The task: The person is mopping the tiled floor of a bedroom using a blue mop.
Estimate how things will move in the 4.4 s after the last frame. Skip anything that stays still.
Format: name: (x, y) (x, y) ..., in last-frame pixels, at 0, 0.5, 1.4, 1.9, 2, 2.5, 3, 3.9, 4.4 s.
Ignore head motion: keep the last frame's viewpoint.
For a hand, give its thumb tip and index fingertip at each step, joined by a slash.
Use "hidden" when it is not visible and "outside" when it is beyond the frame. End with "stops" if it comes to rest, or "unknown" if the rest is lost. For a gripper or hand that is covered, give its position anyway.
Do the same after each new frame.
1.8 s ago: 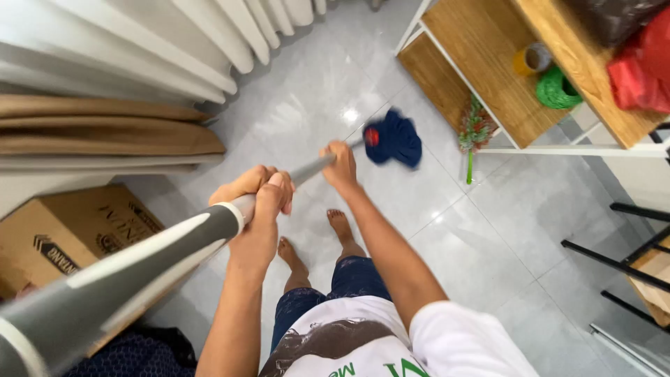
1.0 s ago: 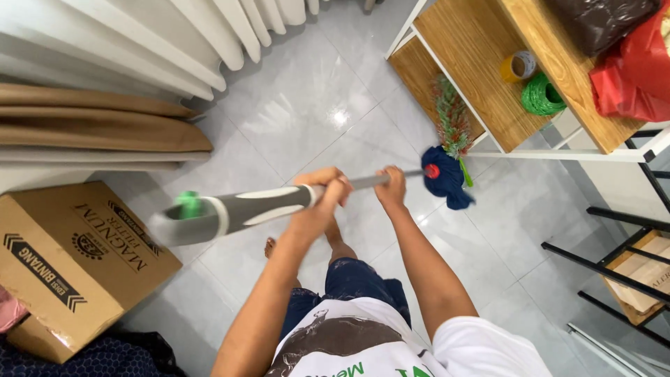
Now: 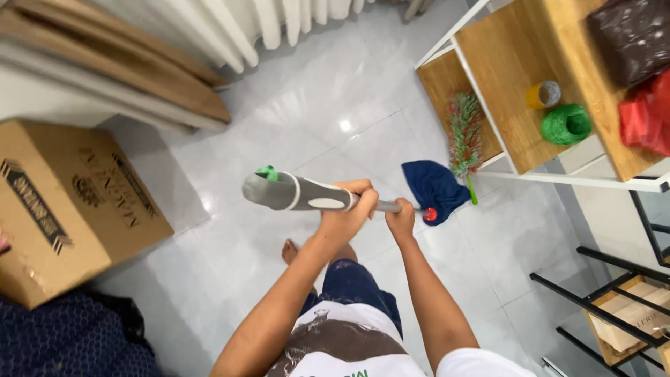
blue mop with grey handle: (385, 206) (276, 199) (280, 174) (302, 209) (308, 224) (213, 198) (234, 266) (130, 323) (26, 303)
left hand: (371, 194)/(370, 210) (225, 246)/(226, 262) (236, 166)/(232, 188) (274, 177)/(273, 200) (279, 195)/(274, 217) (147, 199)/(142, 234) (184, 255)/(178, 274) (23, 348)/(27, 369) outside
right hand: (390, 203)/(396, 211) (295, 171)/(303, 174) (298, 165)/(303, 166) (312, 209)/(323, 215) (319, 224)/(326, 229) (233, 179)/(247, 182) (259, 261)/(264, 261) (182, 296)/(190, 296) (99, 259)/(114, 262)

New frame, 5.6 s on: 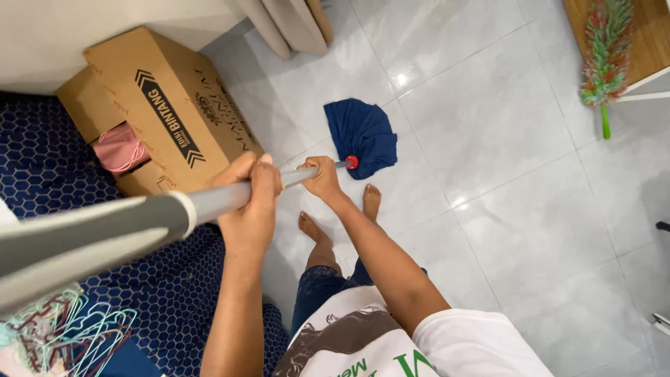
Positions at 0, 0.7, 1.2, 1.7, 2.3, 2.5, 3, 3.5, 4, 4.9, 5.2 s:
blue mop with grey handle: (295, 176) (307, 187) (292, 179) (310, 215) (328, 222) (302, 217) (294, 203) (306, 207) (275, 252) (250, 333) (256, 321)
left hand: (269, 160)/(262, 193) (287, 180)/(276, 208) (259, 174)/(259, 214) (283, 236)/(286, 275) (288, 218)/(292, 244) (249, 225)/(257, 252) (239, 210)/(247, 240) (259, 217)/(263, 248) (226, 288)/(240, 324) outside outside
right hand: (299, 170)/(316, 175) (304, 177)/(318, 182) (292, 166)/(310, 167) (311, 188)/(324, 190) (344, 209)/(353, 214) (322, 196)/(328, 197) (310, 188)/(320, 187) (318, 187)/(330, 190) (283, 230)/(296, 225) (273, 293)/(277, 286) (275, 268)/(288, 266)

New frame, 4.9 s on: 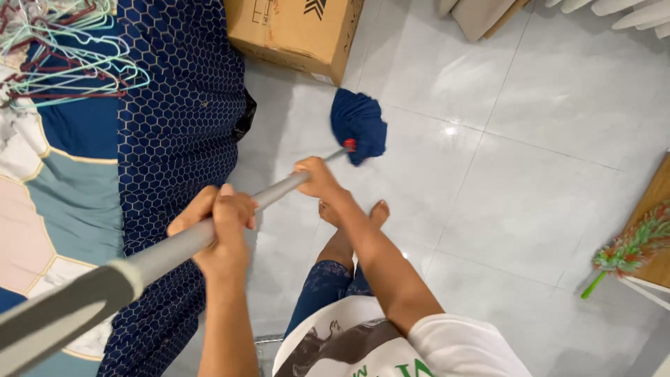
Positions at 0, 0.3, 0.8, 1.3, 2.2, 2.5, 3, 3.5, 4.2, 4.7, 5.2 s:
blue mop with grey handle: (280, 190) (285, 186) (187, 176) (244, 143) (176, 158) (178, 203) (161, 248) (187, 282) (185, 356) (154, 376) (146, 374)
left hand: (227, 190)/(238, 225) (213, 180)/(223, 208) (84, 192)/(110, 207) (139, 122)/(160, 144) (62, 154)/(90, 168) (50, 221)/(72, 232) (61, 287)/(83, 286) (72, 353)/(92, 351) outside outside outside
right hand: (295, 181)/(303, 177) (310, 163)/(323, 171) (215, 161)/(227, 156) (286, 148)/(292, 144) (214, 155)/(227, 147) (224, 191)/(234, 183) (194, 228)/(200, 218) (235, 248)/(238, 243) (231, 299)/(231, 294) (189, 319)/(192, 311) (197, 316)/(201, 313)

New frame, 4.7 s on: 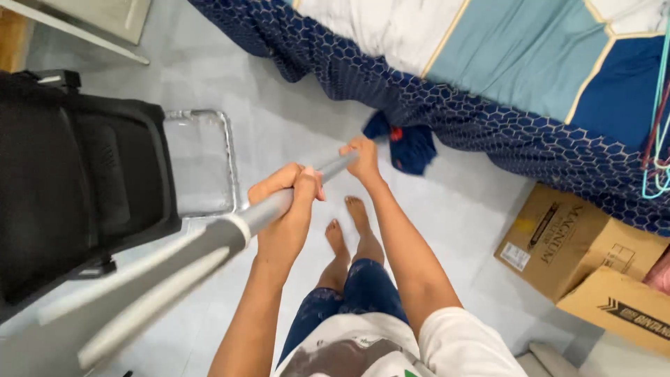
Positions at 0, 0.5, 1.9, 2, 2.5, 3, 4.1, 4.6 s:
blue mop with grey handle: (333, 168) (340, 162) (330, 238) (346, 270) (375, 263) (381, 334) outside outside
left hand: (310, 171)/(316, 198) (328, 124)/(321, 154) (331, 252)/(308, 268) (357, 301)/(335, 312) (403, 346)/(375, 355) outside outside outside
right hand: (343, 148)/(355, 154) (349, 162)/(355, 170) (338, 225)/(340, 221) (347, 248)/(349, 247) (366, 210)/(370, 225) (363, 298)/(370, 295) (414, 334)/(407, 337) (367, 346)/(375, 344)

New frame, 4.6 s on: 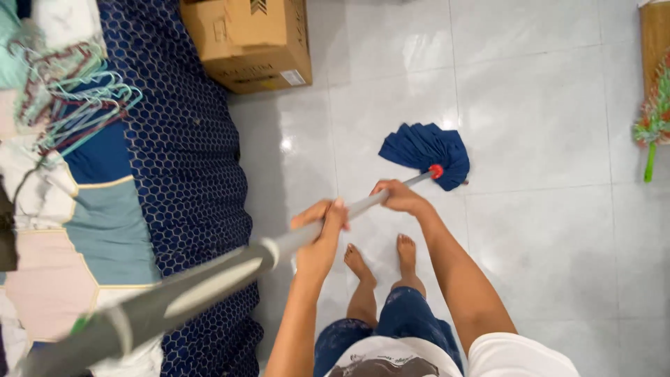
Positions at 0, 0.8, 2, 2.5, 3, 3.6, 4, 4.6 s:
blue mop with grey handle: (363, 204) (437, 217) (336, 306) (261, 372) (362, 365) (357, 340) (495, 315) (553, 284)
left hand: (340, 202)/(344, 223) (428, 224)/(433, 239) (289, 363)/(298, 372) outside outside outside outside outside
right hand: (383, 199)/(375, 194) (442, 210)/(441, 204) (362, 275)/(358, 274) (283, 318)/(278, 315) (385, 323)/(381, 316) (353, 296)/(353, 294) (471, 281)/(471, 278) (491, 256)/(491, 251)

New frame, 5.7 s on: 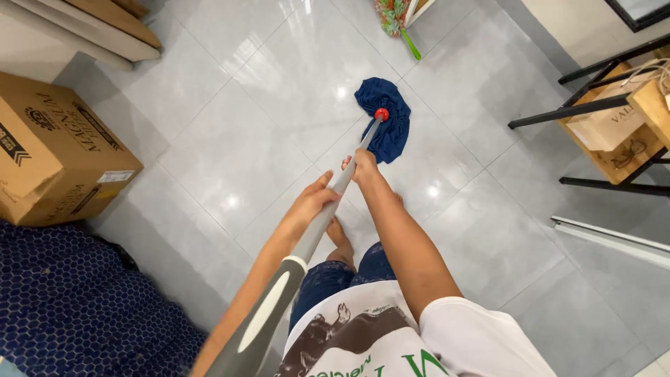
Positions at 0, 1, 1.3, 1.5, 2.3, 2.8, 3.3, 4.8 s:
blue mop with grey handle: (342, 181) (304, 148) (283, 132) (286, 109) (239, 90) (247, 2) outside outside
left hand: (335, 194)/(339, 180) (232, 166)/(269, 151) (201, 163)/(259, 138) (231, 108)/(289, 105) (120, 71)/(170, 70) outside outside outside
right hand: (357, 153)/(355, 153) (314, 152)/(303, 143) (298, 144)/(290, 140) (288, 123)/(285, 119) (268, 100)/(274, 94) (275, 30)/(273, 20) outside (446, 9)/outside

